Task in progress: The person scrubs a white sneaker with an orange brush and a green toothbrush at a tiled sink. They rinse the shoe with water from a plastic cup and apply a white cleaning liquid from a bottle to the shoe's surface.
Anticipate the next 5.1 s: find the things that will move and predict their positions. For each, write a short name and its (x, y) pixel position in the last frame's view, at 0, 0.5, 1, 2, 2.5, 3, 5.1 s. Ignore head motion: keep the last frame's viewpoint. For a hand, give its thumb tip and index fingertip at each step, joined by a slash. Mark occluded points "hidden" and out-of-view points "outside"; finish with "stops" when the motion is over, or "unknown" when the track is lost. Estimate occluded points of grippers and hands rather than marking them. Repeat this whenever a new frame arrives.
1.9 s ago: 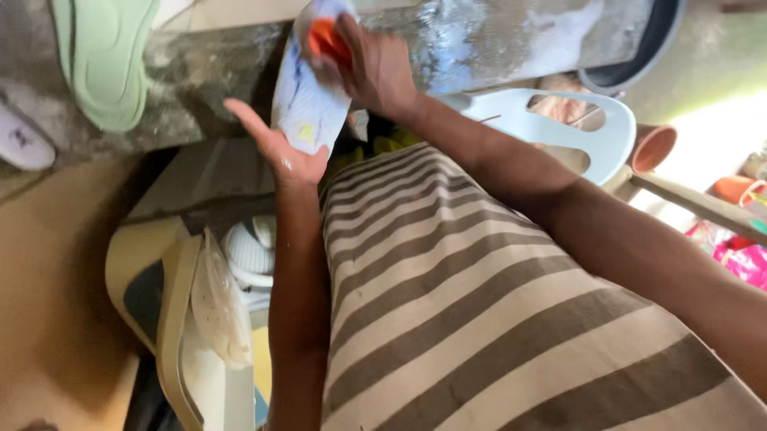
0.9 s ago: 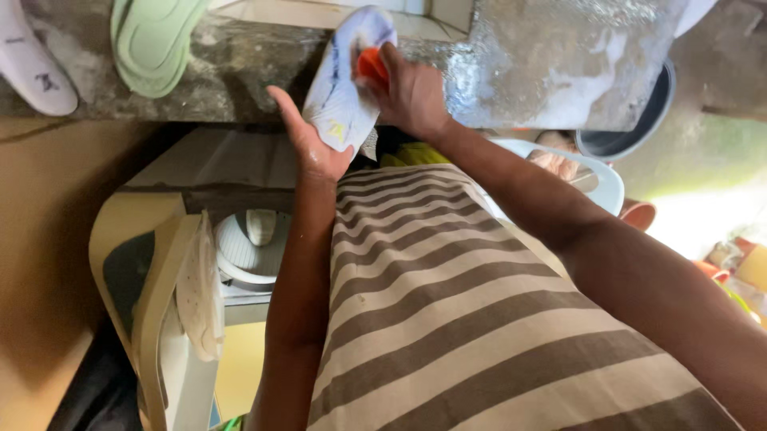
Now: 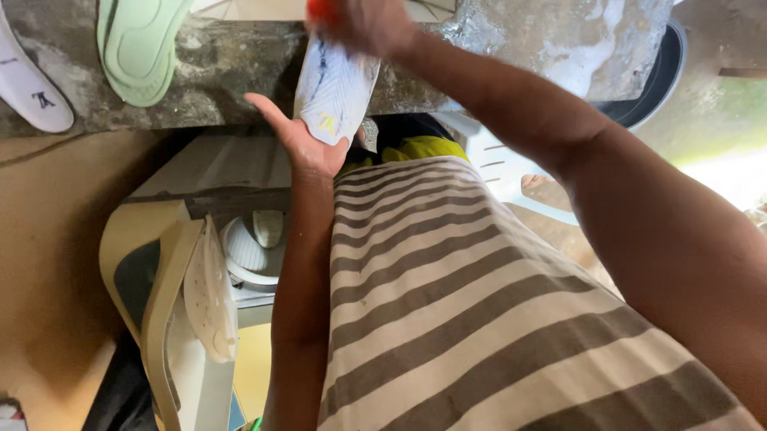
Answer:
white sneaker: (336, 79) (341, 89) (368, 65) (366, 83) (357, 92) (350, 90) (417, 35)
orange scrub brush: (321, 11) (388, 4) (378, 3) (363, 3) (343, 32) hidden hidden
left hand: (255, 95)/(329, 58) (412, 128)/(372, 99) (316, 77)/(346, 62) (281, 87)/(355, 76) (276, 85)/(351, 71) (288, 82)/(329, 83) outside/(371, 4)
right hand: (311, 54)/(320, 25) (354, 52)/(350, 24) unknown

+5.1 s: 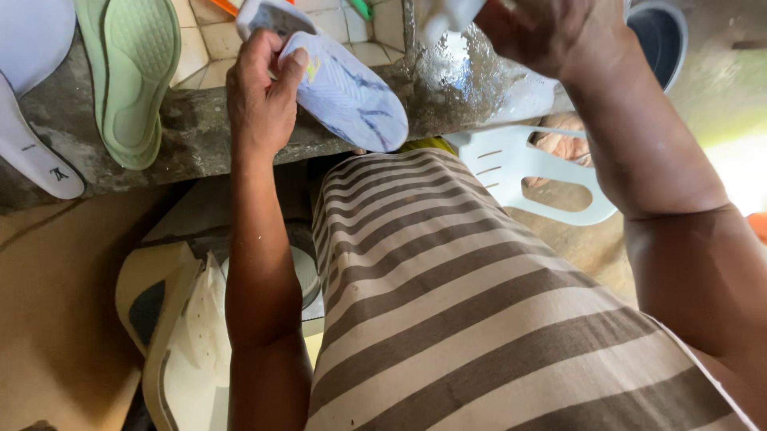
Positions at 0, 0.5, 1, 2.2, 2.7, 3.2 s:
white sneaker: (333, 81) (360, 67) (374, 78) (293, 124) (284, 125) (269, 128)
white plastic squeeze bottle: hidden (425, 33) (381, 21) hidden (353, 63) (265, 116)
left hand: (303, 52)/(286, 62) (311, 29)/(315, 46) (319, 40)/(326, 51) (296, 117)/(286, 109) (319, 145)/(231, 120) (291, 153)/(221, 109)

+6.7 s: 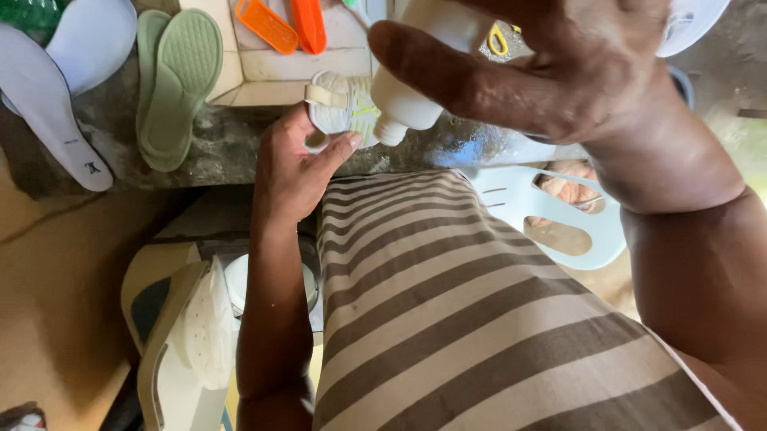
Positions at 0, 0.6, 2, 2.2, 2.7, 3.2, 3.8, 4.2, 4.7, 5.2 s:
white sneaker: (348, 110) (379, 94) (335, 109) (325, 99) (287, 90) (289, 106) (300, 116) (302, 119) (303, 117) (308, 117)
white plastic squeeze bottle: (422, 66) (452, 55) (389, 113) (349, 109) (349, 74) (365, 98) (294, 107) (286, 103) (283, 108) (346, 92)
left hand: (356, 134)/(349, 107) (396, 127)/(389, 99) (345, 173)/(330, 117) (340, 179)/(327, 123) (346, 175)/(332, 152) (315, 165)/(309, 129) (291, 110)/(300, 103) (292, 110)/(302, 101) (295, 107)/(304, 105) (311, 125)/(320, 117)
right hand: (444, 69)/(399, 36) (495, 52)/(452, 50) (386, 111)/(340, 123) (354, 115)/(303, 133) (366, 76)/(326, 76) (377, 100)/(344, 82) (338, 112)/(284, 107) (322, 101)/(272, 99) (317, 108)/(269, 105) (354, 91)/(334, 65)

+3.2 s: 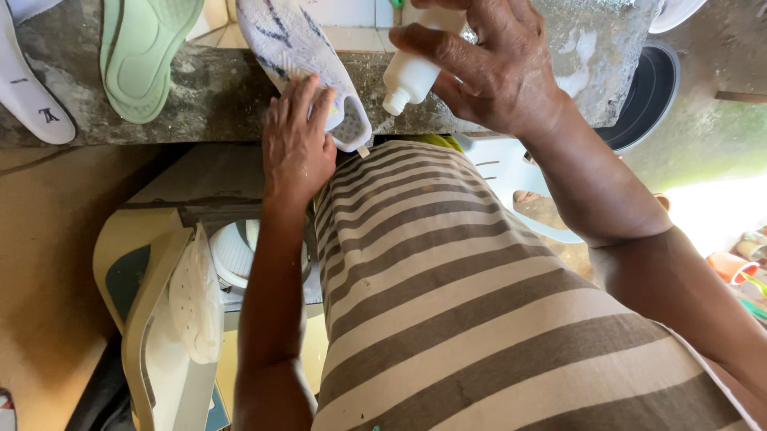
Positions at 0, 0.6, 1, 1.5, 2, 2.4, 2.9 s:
white sneaker: (306, 62) (316, 75) (319, 79) (321, 77) (325, 77) (325, 85) (318, 75)
white plastic squeeze bottle: (422, 57) (345, 61) (337, 55) (334, 61) (390, 50) (451, 74) (399, 105)
left hand: (329, 132)/(327, 91) (308, 68)/(317, 60) (310, 67)/(320, 58) (315, 65)/(323, 63) (328, 87)/(337, 78) (339, 123)/(283, 83) (347, 92)/(250, 50)
right hand: (430, 62)/(406, 36) (390, 72)/(336, 59) (376, 57)/(326, 48) (371, 64)/(323, 55) (398, 50)/(382, 16) (446, 82)/(442, 47) (388, 126)/(394, 88)

